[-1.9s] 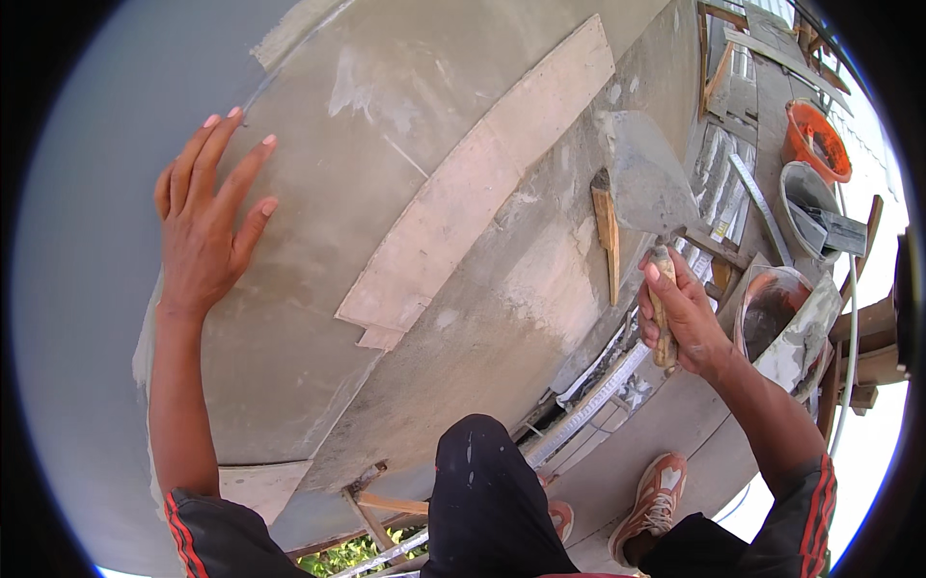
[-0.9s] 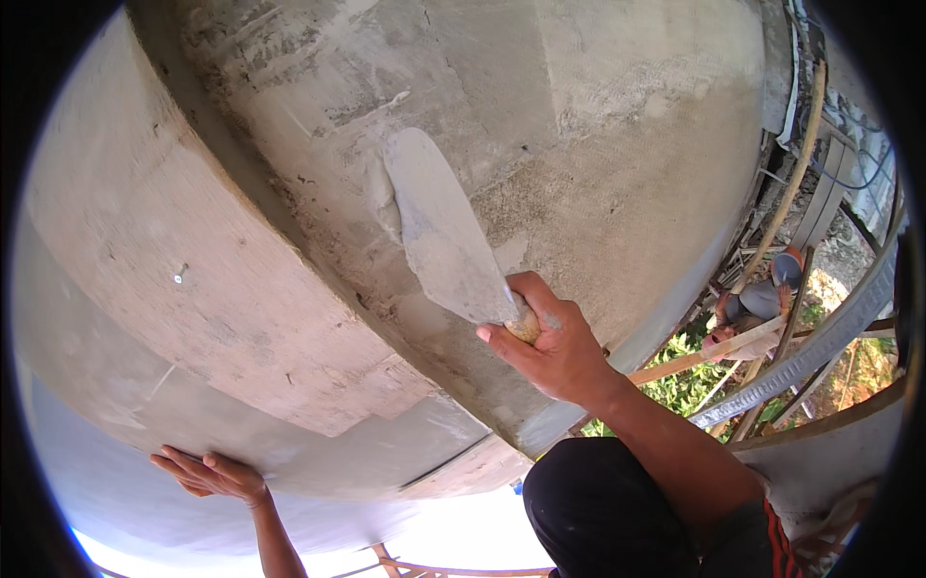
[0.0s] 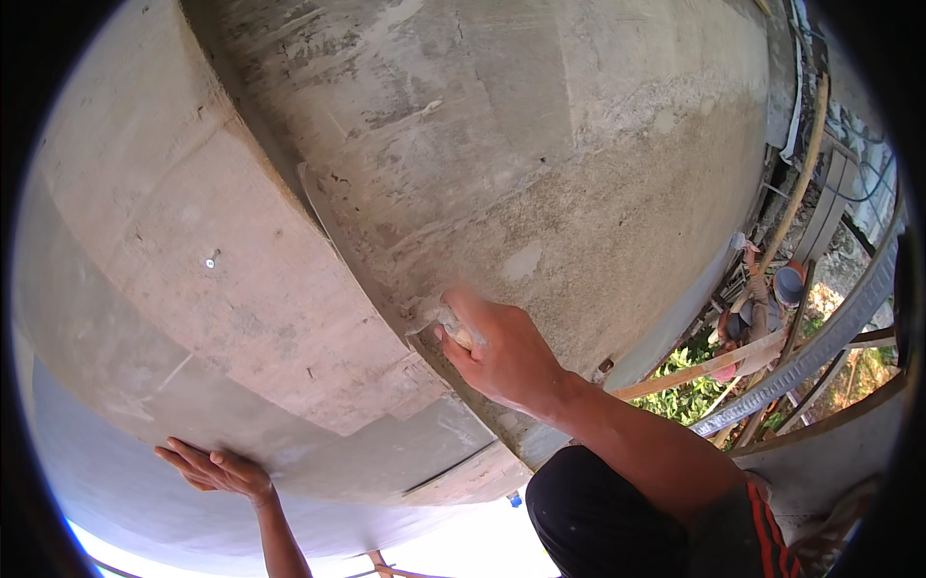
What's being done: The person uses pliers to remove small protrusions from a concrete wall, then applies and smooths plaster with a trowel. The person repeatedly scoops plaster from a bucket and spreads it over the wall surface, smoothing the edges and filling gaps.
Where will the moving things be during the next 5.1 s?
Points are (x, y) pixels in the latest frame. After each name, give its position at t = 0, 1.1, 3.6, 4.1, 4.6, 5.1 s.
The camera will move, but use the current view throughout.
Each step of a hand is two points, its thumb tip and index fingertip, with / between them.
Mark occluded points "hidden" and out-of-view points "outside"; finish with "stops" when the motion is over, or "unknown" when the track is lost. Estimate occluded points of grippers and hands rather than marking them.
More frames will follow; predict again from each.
steel trowel with wooden handle: (370, 277) (428, 315) hidden hidden hidden (578, 2)
right hand: (437, 342)/(447, 312) (470, 347)/(483, 321) unknown

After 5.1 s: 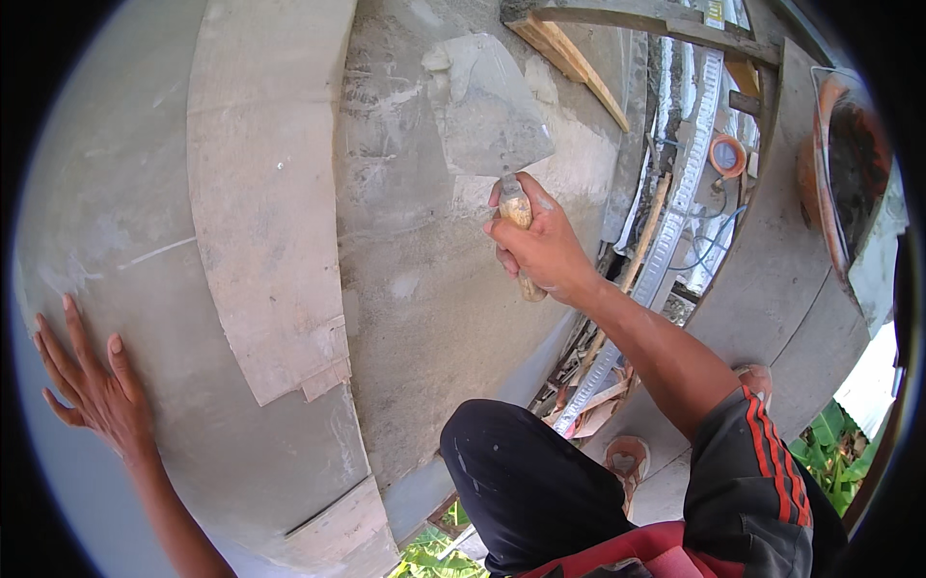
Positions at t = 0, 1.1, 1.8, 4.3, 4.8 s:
steel trowel with wooden handle: (493, 133) (310, 208) (326, 214) hidden hidden
left hand: (114, 339)/(64, 293) (106, 369)/(53, 330) unknown
right hand: (486, 227)/(485, 202) (346, 264)/(356, 236) (367, 266)/(379, 245) unknown

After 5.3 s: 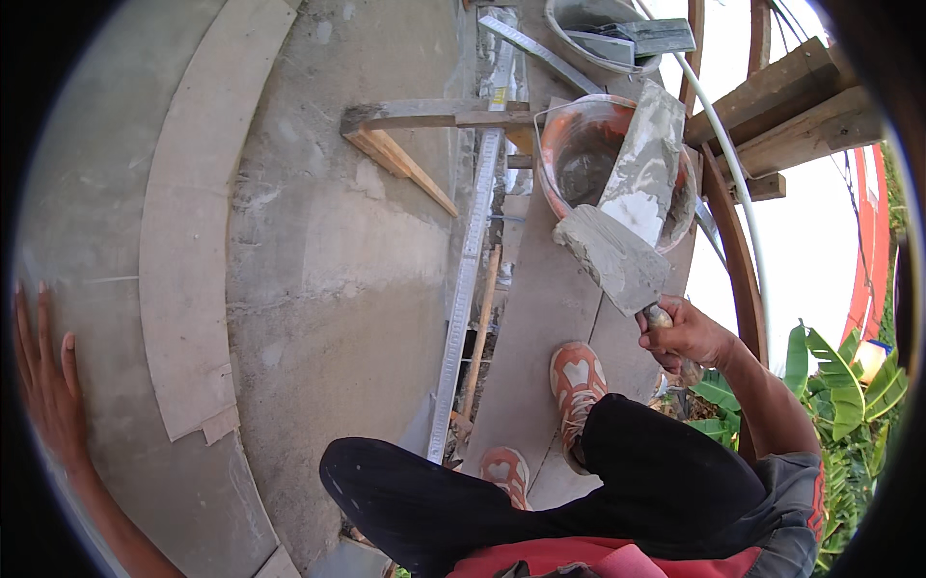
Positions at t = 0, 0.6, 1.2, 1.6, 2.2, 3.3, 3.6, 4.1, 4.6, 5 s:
steel trowel with wooden handle: (622, 270) (342, 182) (318, 239) (343, 193) (350, 188) (344, 204) (340, 201) (337, 203) (344, 202) (325, 189)
left hand: (66, 331)/(45, 286) (66, 276)/(51, 213) (85, 312)/(68, 258) (95, 294)/(81, 230) (80, 322)/(74, 246) (136, 390)/(89, 364) (164, 411)/(125, 351) (184, 417)/(145, 345) (107, 234)/(101, 177) (91, 232)/(90, 180)
right hand: (641, 345)/(646, 330) (332, 255)/(332, 239) (317, 280)/(321, 264) (327, 253)/(332, 237) (335, 259)/(340, 240) (336, 276)/(341, 257) (333, 274)/(337, 256) (332, 280)/(337, 260) (338, 271)/(342, 251) (313, 250)/(320, 236)

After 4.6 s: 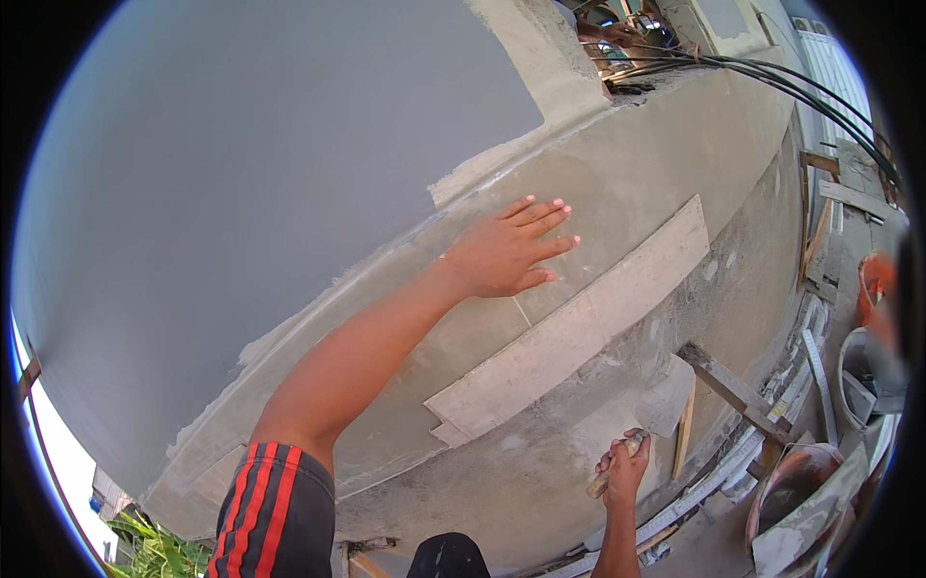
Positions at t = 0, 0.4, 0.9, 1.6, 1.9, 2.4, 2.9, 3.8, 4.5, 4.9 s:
steel trowel with wooden handle: (660, 407) (655, 389) (609, 373) (588, 336) (586, 326) (565, 360) (595, 319) (593, 319) (586, 323) (527, 364)
left hand: (553, 277)/(576, 242) (536, 255)/(559, 227) (533, 250)/(557, 213) (526, 247)/(548, 205) unknown
right hand: (618, 442)/(630, 434) (619, 417)/(628, 412) (586, 398)/(590, 391) (572, 372)/(575, 369) (572, 364)/(576, 363) (557, 399)/(567, 396) (576, 362)/(585, 362) (575, 362)/(583, 361) (570, 371)/(577, 372) (516, 412)/(525, 412)

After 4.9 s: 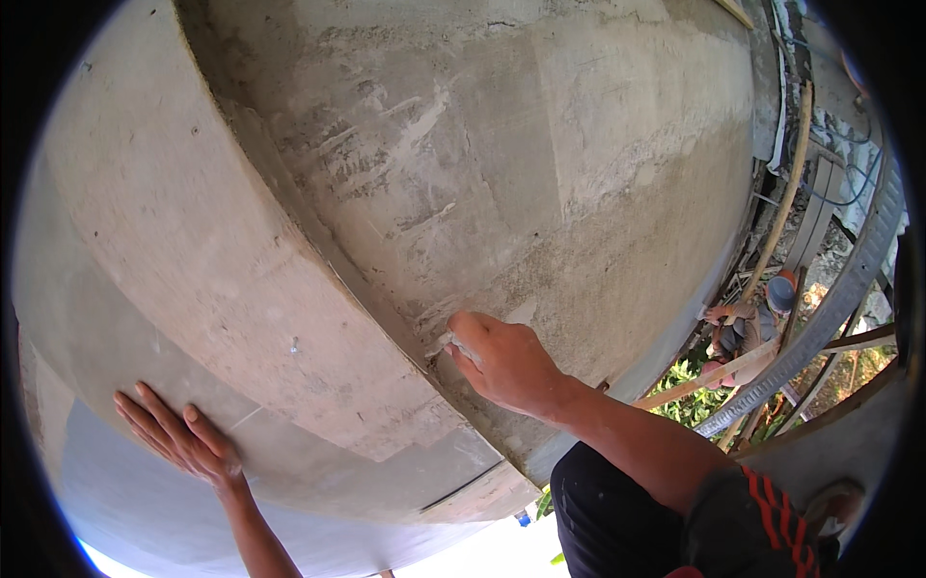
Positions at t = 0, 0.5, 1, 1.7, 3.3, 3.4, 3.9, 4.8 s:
steel trowel with wooden handle: (383, 306) (359, 252) (425, 329) (363, 290) (486, 178) (145, 398) hidden hidden
right hand: (452, 354)/(461, 339) (424, 307)/(440, 284) (479, 364)/(489, 344) (436, 331)/(448, 315) (491, 380)/(541, 331) (371, 505)/(421, 438) unknown

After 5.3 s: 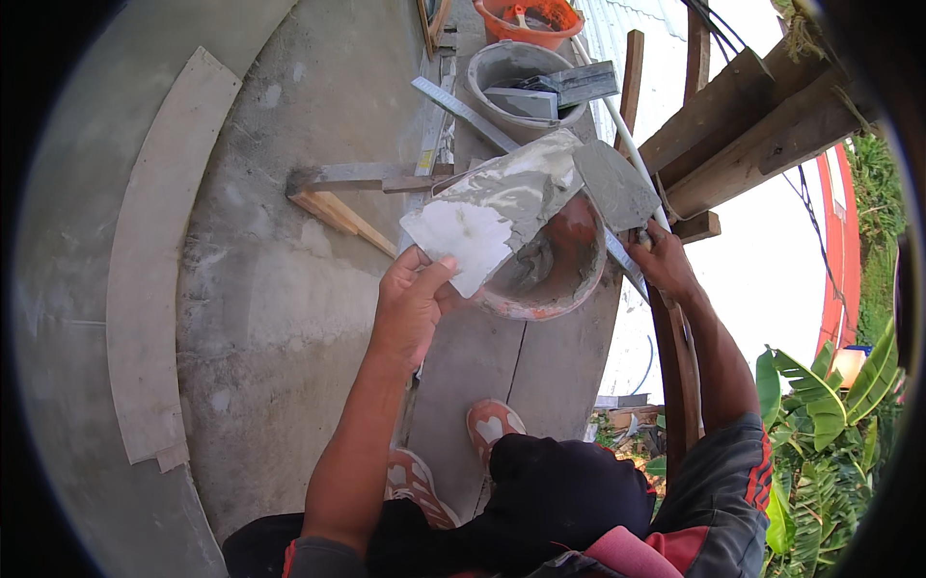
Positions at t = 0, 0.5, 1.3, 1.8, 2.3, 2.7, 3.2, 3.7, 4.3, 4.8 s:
steel trowel with wooden handle: (622, 195) (575, 236) (524, 258) (531, 242) (579, 211) (637, 188) (643, 170) (458, 15) (245, 191) (260, 227)
plaster-smeared white rectangular tile: (495, 210) (482, 211) (490, 197) (502, 224) (474, 215) (476, 214) (532, 237) stops
left hand: (451, 261)/(457, 243) (419, 235)/(431, 225) (425, 256)/(439, 242) (437, 268)/(448, 257) (412, 274)/(425, 252) (444, 275)/(452, 264) (533, 330)/(533, 325) (234, 318)/(234, 289) (87, 293)/(80, 257) (107, 305)/(96, 243)
right hand: (630, 245)/(633, 229) (585, 287)/(583, 274) (536, 317)/(544, 304) (542, 308)/(551, 297) (565, 281)/(577, 272) (584, 260)/(600, 255) (598, 242)/(612, 234) (471, 165)/(462, 122) (240, 263)/(249, 241) (245, 280)/(248, 270)

